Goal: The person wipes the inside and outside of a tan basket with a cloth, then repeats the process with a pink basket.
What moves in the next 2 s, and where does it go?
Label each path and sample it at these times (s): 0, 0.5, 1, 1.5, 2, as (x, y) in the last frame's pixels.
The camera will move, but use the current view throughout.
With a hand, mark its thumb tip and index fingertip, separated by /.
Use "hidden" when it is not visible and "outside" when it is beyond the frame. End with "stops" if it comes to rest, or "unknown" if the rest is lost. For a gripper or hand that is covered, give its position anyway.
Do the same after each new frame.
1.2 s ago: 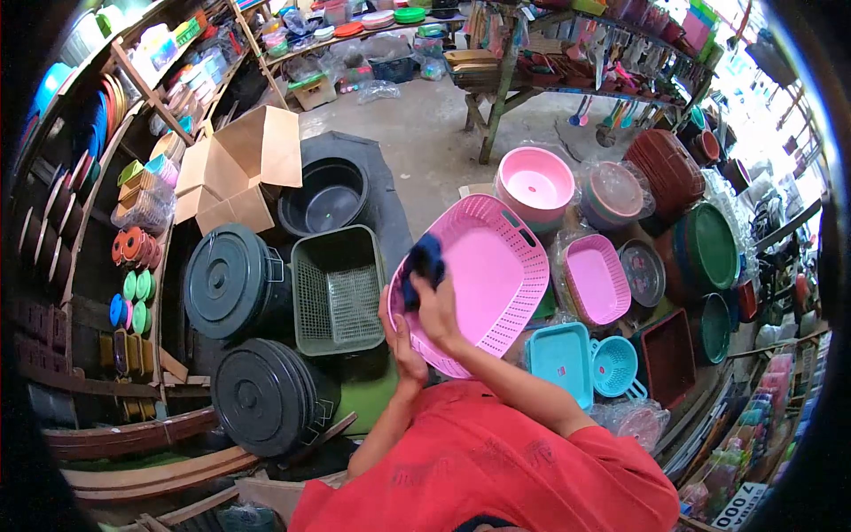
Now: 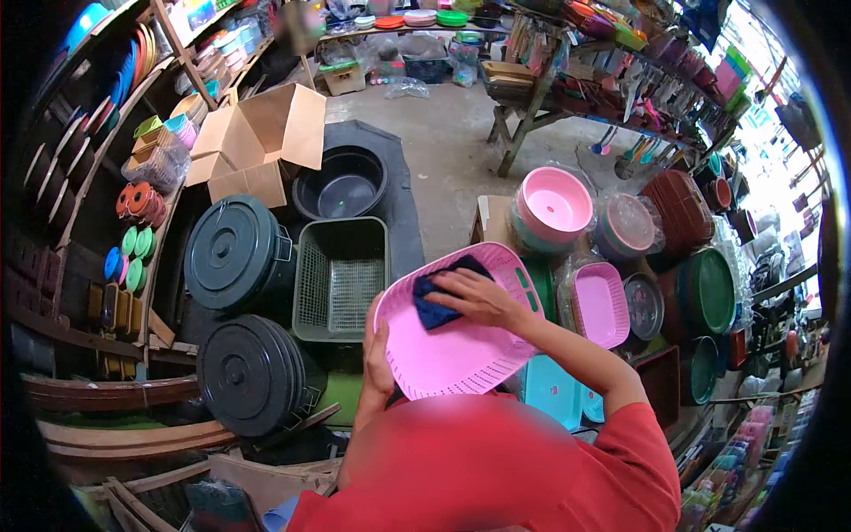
pink perforated plastic basket: (456, 326) (418, 327) (416, 310) (440, 309) (431, 319)
dark blue cloth: (444, 291) (474, 295) (486, 268) (427, 287) (418, 287)
left hand: (380, 318)/(388, 293) (355, 334)/(355, 308) (355, 333)/(352, 306) (366, 341)/(364, 307) (354, 342)/(357, 311)
right hand: (455, 307)/(431, 294) (467, 311)/(463, 292) (483, 276)/(487, 257) (404, 313)/(415, 276) (414, 319)/(412, 286)

